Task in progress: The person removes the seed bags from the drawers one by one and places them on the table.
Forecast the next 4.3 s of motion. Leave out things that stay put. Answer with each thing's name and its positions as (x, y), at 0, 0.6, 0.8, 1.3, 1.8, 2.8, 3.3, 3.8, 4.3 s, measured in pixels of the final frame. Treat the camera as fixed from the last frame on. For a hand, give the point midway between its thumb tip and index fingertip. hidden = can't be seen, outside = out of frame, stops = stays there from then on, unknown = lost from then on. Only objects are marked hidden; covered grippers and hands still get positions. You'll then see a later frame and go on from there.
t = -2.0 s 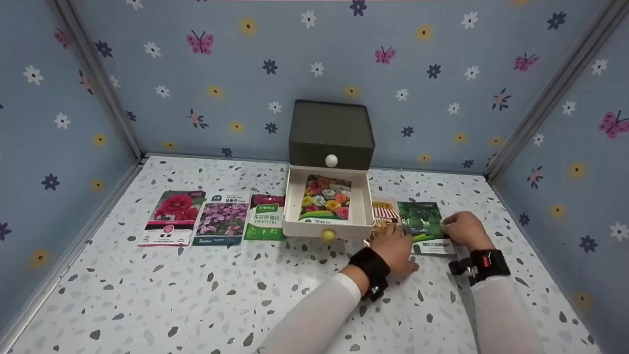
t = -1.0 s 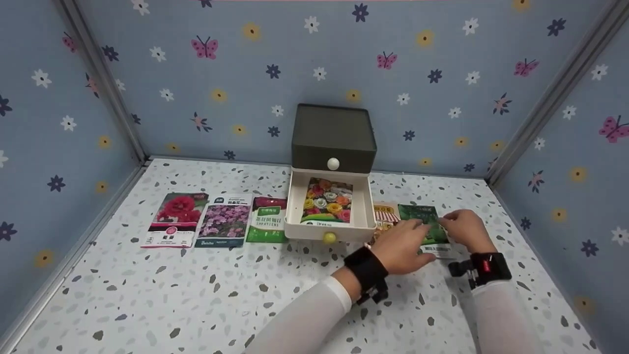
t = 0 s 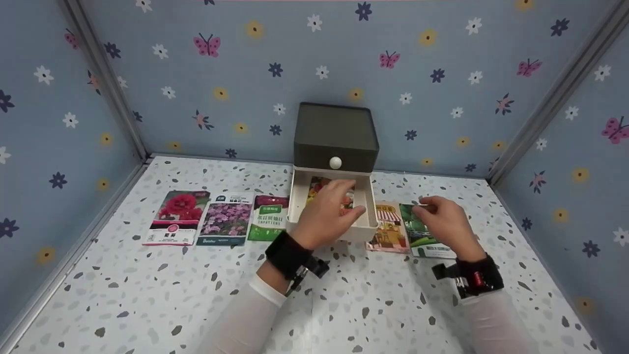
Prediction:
seed packet with multicolored flowers: (320, 188) (320, 188) (320, 188) (332, 201) (333, 201) (334, 199) stops
left hand: (353, 190) (314, 187) (313, 188) (313, 197) (312, 202) (313, 214) (314, 216) (315, 213) (309, 208)
right hand: (408, 199) (382, 192) (371, 191) (345, 199) (342, 204) (341, 211) (343, 210) (341, 209) (337, 196)

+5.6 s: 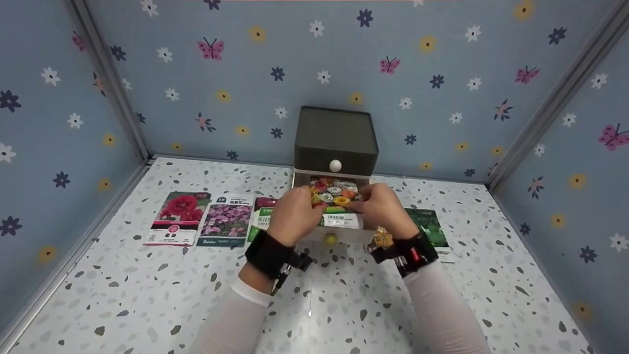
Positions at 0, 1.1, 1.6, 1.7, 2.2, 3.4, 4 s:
seed packet with multicolored flowers: (335, 202) (347, 208) (356, 209) (359, 209) (376, 209) (429, 222) (428, 229)
left hand: (313, 203) (324, 206) (332, 207) (335, 208) (355, 213) (419, 238) (420, 244)
right hand: (344, 202) (358, 202) (366, 204) (369, 205) (387, 205) (438, 215) (440, 223)

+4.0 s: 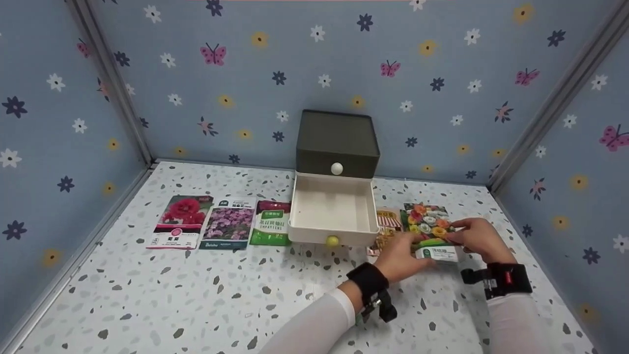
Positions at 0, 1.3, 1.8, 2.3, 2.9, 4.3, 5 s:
seed packet with multicolored flowers: (430, 231) (448, 238) (463, 238) (470, 239) stops
left hand: (422, 246) (427, 253) (426, 253) (426, 254) (428, 255) (391, 198) (326, 161)
right hand: (442, 226) (458, 230) (476, 231) (484, 233) (485, 234) (409, 200) (362, 219)

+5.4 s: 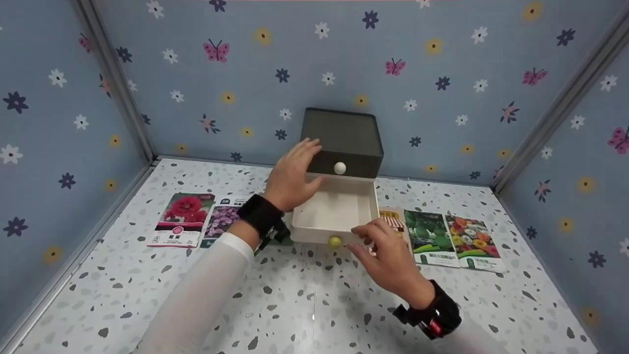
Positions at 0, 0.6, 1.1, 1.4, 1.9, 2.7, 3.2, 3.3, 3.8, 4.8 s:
white drawer with yellow knob: (336, 213) (336, 213) (335, 215) (336, 214) (337, 207) (335, 194) (334, 188) stops
left hand: (315, 157) (309, 154) (310, 150) stops
right hand: (344, 236) (333, 239) (329, 242) (325, 241) (327, 228) (327, 204) (328, 195) (328, 194) (327, 189) (328, 197)

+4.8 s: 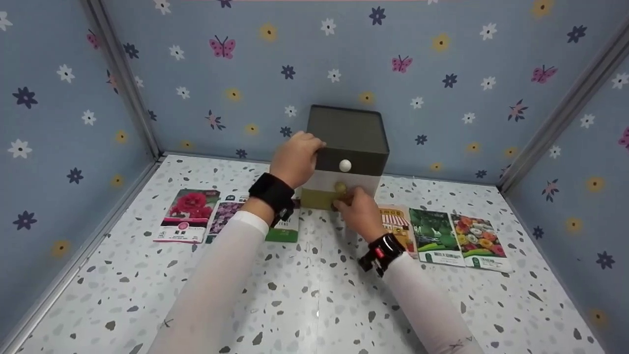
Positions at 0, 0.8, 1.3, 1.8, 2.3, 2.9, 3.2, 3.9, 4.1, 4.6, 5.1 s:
olive-yellow drawer with dark knob: (332, 202) (333, 201) (333, 201) (334, 204) (335, 211) (335, 219) (334, 224) (335, 229) stops
right hand: (333, 195) (328, 204) (330, 202) (330, 208) (328, 220) (327, 235) (327, 243) (326, 254) (326, 255) (328, 253) (340, 228)

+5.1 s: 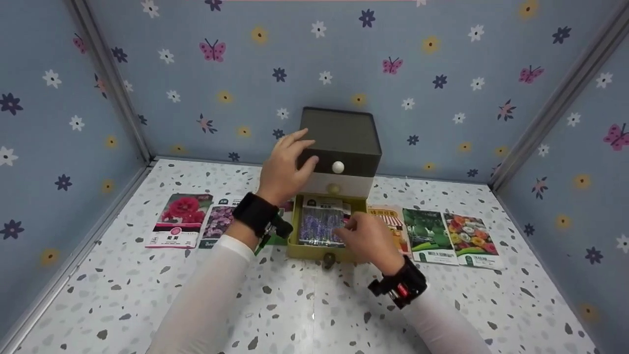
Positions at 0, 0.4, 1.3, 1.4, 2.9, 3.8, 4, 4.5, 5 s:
left hand: (309, 147) (307, 186) (308, 232) (309, 234) (311, 235) (311, 235) (311, 235) (310, 234) (302, 224)

